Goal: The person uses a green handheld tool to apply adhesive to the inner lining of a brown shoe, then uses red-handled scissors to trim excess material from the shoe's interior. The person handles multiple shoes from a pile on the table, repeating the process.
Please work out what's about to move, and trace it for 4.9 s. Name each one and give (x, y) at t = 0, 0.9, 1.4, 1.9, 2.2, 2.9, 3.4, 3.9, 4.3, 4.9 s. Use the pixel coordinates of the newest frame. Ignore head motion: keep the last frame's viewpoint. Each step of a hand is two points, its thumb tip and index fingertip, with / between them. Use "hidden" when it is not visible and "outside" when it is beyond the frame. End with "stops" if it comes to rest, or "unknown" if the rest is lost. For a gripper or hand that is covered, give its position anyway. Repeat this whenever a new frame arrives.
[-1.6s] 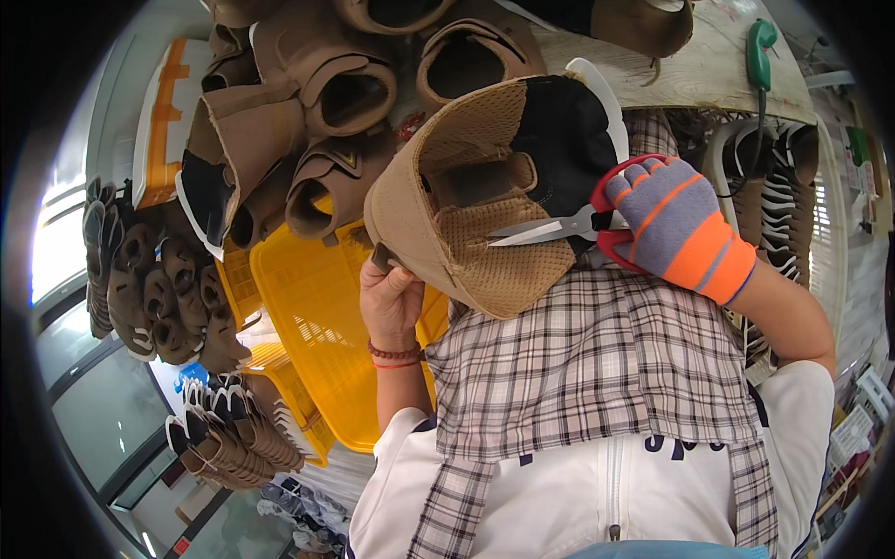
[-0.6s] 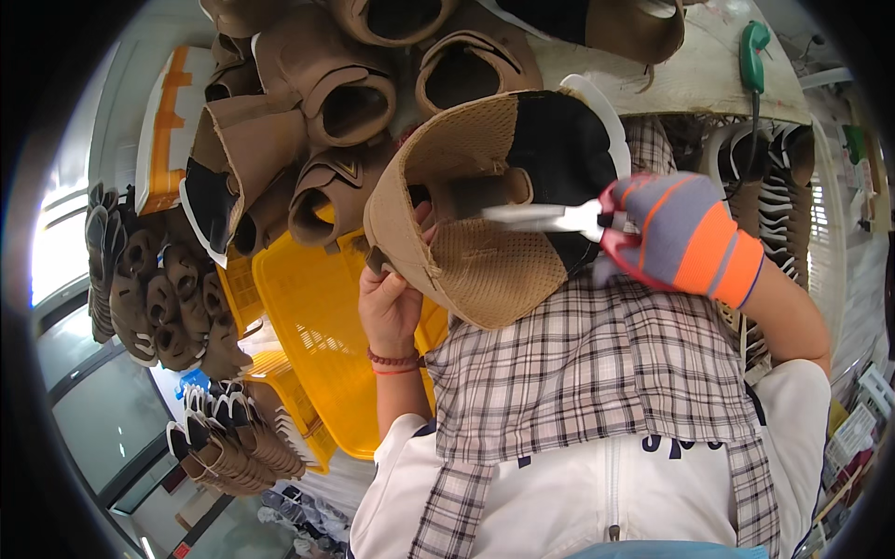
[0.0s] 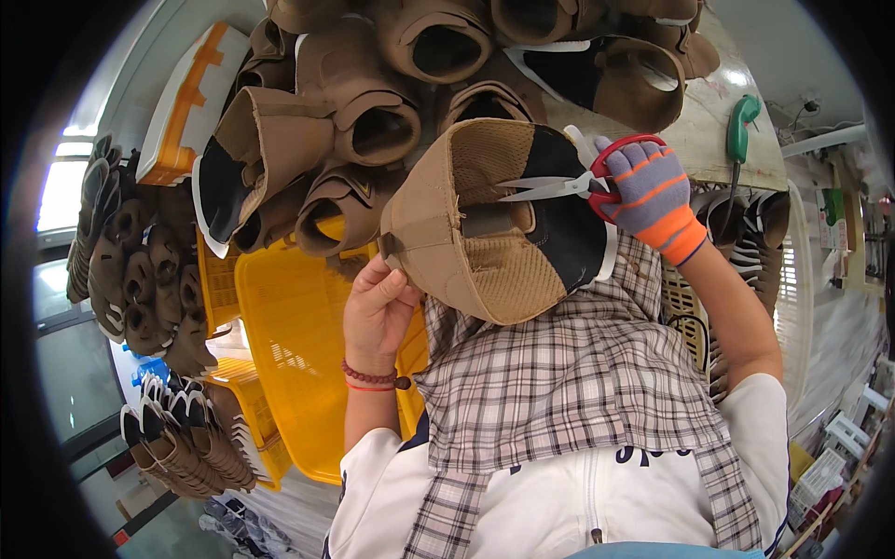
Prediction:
red-handled scissors: (583, 184) (588, 181) (577, 181) (570, 180) (584, 176) (582, 187) (587, 193) (562, 217) (559, 217) (568, 217)
brown shoe upper: (492, 219) (496, 221) (498, 220) (500, 219) (500, 221) (502, 225) (502, 227) (501, 246) (501, 245) (504, 255)
left hand: (390, 271)/(405, 243) (392, 271)/(409, 246) (396, 272)/(413, 244) (395, 273)/(412, 247) (392, 272)/(407, 246) (394, 276)/(407, 251) (396, 280)/(407, 254) (394, 279)/(407, 263) (396, 275)/(414, 259) (400, 283)/(414, 246)
right hand: (604, 192)/(602, 144) (605, 190)/(604, 138) (599, 191)/(596, 143) (598, 186)/(587, 136) (603, 188)/(598, 133) (604, 191)/(603, 147) (606, 217)/(610, 192) (558, 242)/(593, 268) (548, 238)/(588, 268) (535, 220)/(586, 278)

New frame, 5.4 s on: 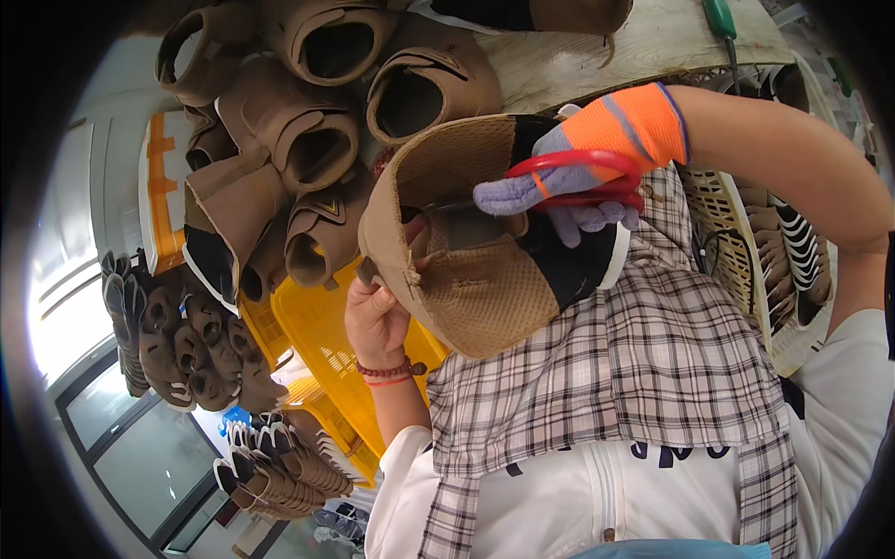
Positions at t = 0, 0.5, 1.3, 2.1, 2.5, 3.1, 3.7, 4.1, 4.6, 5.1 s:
red-handled scissors: (524, 173) (525, 202) (519, 200) (497, 213) (505, 218) (512, 232) (487, 212) (488, 222) (486, 230) (496, 215)
brown shoe upper: (485, 231) (481, 232) (476, 234) (474, 234) (470, 231) (464, 224) (432, 219) (439, 221) (447, 222) (461, 225)
left hand: (387, 294)/(390, 253) (382, 293)/(391, 258) (360, 207)/(368, 203) (368, 209)/(373, 205) (366, 217)/(373, 204) (413, 286)/(417, 264) (424, 288)/(403, 262) (423, 288)/(415, 262) (427, 284)/(423, 259) (431, 284)/(429, 259)
right hand: (481, 205)/(579, 241) (530, 212)/(568, 227) (515, 241)/(566, 248) (490, 263)/(556, 227) (511, 273)/(574, 230) (532, 296)/(568, 226) (541, 221)/(533, 178) (539, 235)/(537, 188) (530, 284)/(536, 202) (533, 249)/(547, 200)

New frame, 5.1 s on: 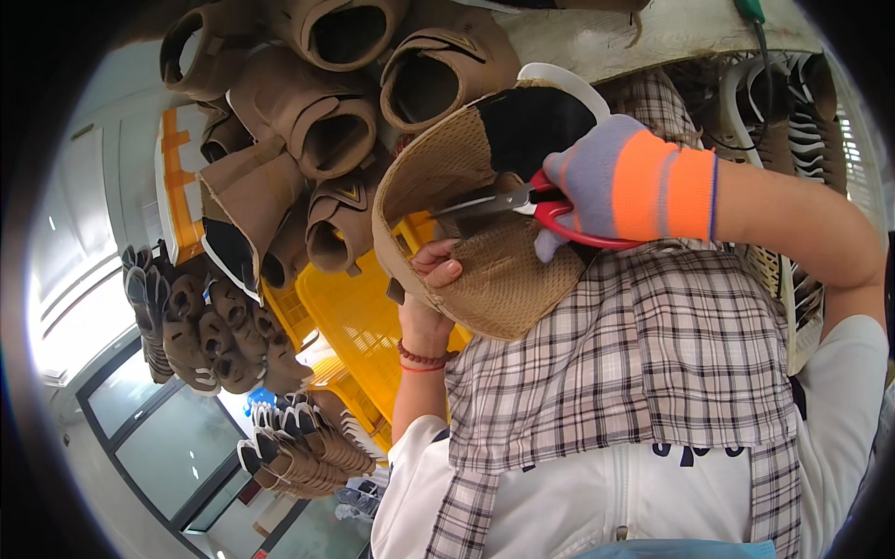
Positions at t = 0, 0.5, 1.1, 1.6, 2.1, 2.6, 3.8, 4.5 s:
red-handled scissors: (523, 198) (611, 139) (627, 115) (583, 145) (619, 149) (681, 102) (693, 134) (609, 138)
brown shoe upper: (487, 207) (498, 194) (500, 200) (508, 209) (533, 195) (544, 194) hidden hidden
brown shoe upper: hidden hidden (609, 148) (584, 189) (600, 164) (602, 162) hidden hidden
brown shoe upper: (249, 204) (249, 204) (249, 204) (249, 204) (249, 204) (251, 209) (532, 186) (537, 201)
left hand: (455, 268)/(453, 242) (454, 242)/(453, 218) (436, 239)/(449, 217) (458, 235)/(468, 201) (413, 235)/(408, 230) (275, 229)/(247, 228) (445, 235)/(436, 206) (439, 207)/(470, 210)
right hand: (561, 236)/(577, 184) (595, 242)/(584, 183) (604, 163)/(618, 118) (550, 215)/(559, 172) (605, 178)/(592, 161) (670, 119)/(646, 109) (642, 201)/(641, 167) (653, 135)/(629, 102)

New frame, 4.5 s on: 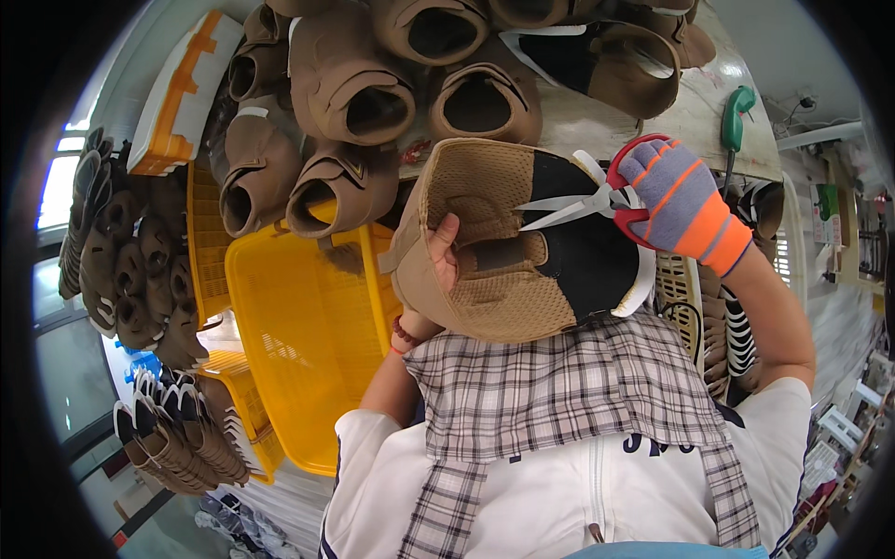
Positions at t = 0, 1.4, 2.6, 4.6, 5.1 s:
red-handled scissors: (601, 203) (601, 202) (535, 249) (595, 270) (592, 279)
brown shoe upper: (515, 240) (522, 241) (498, 252) (513, 247) (514, 249)
left hand: (444, 210)/(468, 224) (468, 253)/(459, 225) (451, 288)/(456, 272) (455, 281)/(461, 264) (450, 278)/(459, 262)
right hand: (633, 210)/(627, 180) (630, 212)/(629, 184) (573, 244)/(573, 220) (622, 284)/(623, 242) (620, 291)/(621, 248)

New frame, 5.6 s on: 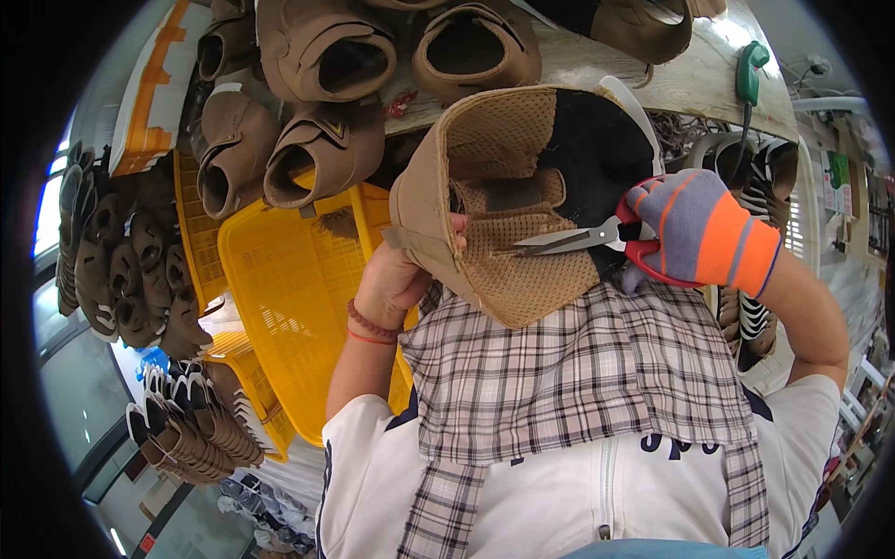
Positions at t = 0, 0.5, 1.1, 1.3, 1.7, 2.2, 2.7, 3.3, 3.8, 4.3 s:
red-handled scissors: (608, 233) (607, 232) (616, 196) (615, 204) (607, 184) (550, 208) (583, 195) (543, 173) (538, 191) (684, 159)
brown shoe upper: (516, 203) (515, 202) (514, 205) (514, 206) (511, 206) (504, 203) (508, 203) (502, 196) (491, 195) (496, 171)
left hand: (448, 237)/(456, 220) (450, 238)/(457, 221) (459, 244)/(464, 222) (463, 246)/(468, 223) (461, 245)/(464, 223) (453, 244)/(454, 222) (430, 190)/(441, 178) (402, 167)/(422, 158) (392, 172)/(412, 157) (395, 129)/(394, 111)
right hand: (639, 251)/(643, 210) (643, 247)/(647, 208) (648, 215)/(649, 177) (651, 223)/(647, 186) (635, 219)/(643, 178) (574, 255)/(603, 194) (625, 224)/(638, 201) (573, 192)/(612, 204) (552, 235)/(616, 209) (695, 216)/(669, 198)

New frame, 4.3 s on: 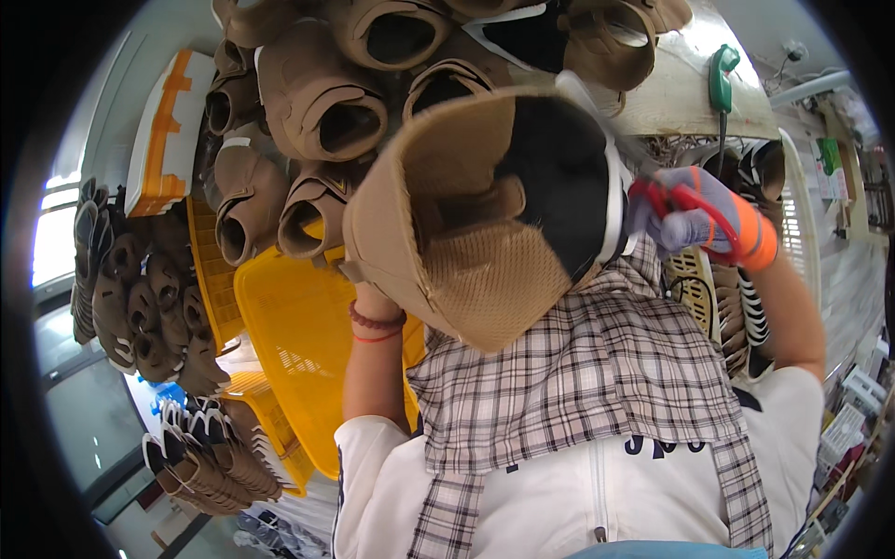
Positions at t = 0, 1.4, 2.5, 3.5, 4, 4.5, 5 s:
red-handled scissors: (643, 184) (598, 191) (669, 154) (600, 155) (578, 161) (581, 161) (555, 219)
brown shoe upper: (487, 214) (492, 234) (486, 241) hidden hidden hidden hidden
brown shoe upper: (250, 197) (250, 197) (302, 213) (491, 212) (489, 211) (492, 215) (484, 221)
left hand: (388, 186)/(387, 168) (413, 239)/(411, 232) (262, 307)/(261, 268) (418, 258)/(441, 232) (419, 259)/(441, 233) (423, 261)/(444, 234) (439, 263)/(447, 225)
right hand: (655, 238)/(637, 223) (590, 207)/(573, 200) (641, 187)/(652, 126) (631, 163)/(617, 106) (613, 161)/(594, 113) (617, 158)/(597, 109) (587, 222)/(591, 183)

